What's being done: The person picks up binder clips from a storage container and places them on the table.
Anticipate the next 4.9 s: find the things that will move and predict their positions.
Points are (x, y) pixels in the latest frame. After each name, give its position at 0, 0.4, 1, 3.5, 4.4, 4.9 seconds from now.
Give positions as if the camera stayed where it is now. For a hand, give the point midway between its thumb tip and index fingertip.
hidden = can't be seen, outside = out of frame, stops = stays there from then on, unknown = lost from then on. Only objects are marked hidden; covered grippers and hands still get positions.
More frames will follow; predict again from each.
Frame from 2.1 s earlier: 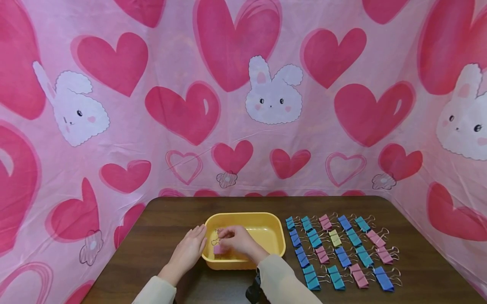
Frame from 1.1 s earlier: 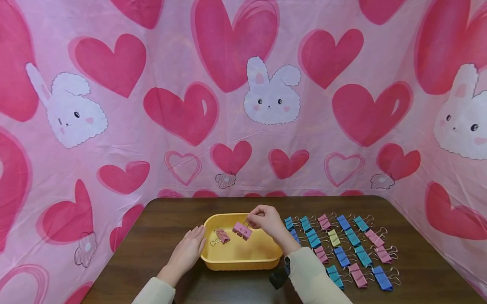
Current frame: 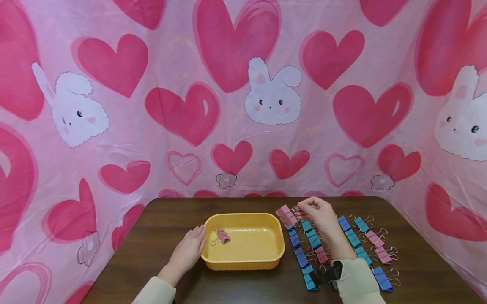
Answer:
large pink binder clip: (286, 215) (312, 213) (347, 219) (404, 272) stops
right hand: (300, 205) (329, 206) (370, 216) (433, 263) (378, 194) (315, 177)

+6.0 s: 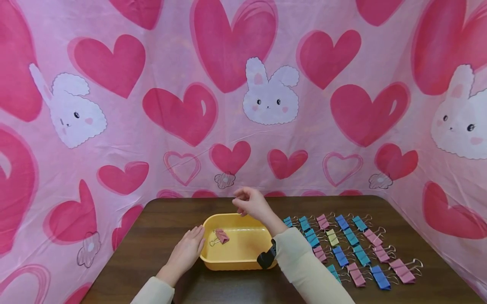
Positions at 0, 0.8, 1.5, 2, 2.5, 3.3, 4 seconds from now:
small pink binder clip: (221, 236) (221, 236) hidden hidden (220, 241) (235, 227) (263, 215)
right hand: (232, 201) (215, 223) (211, 234) (212, 241) (218, 236) (236, 219) (267, 205)

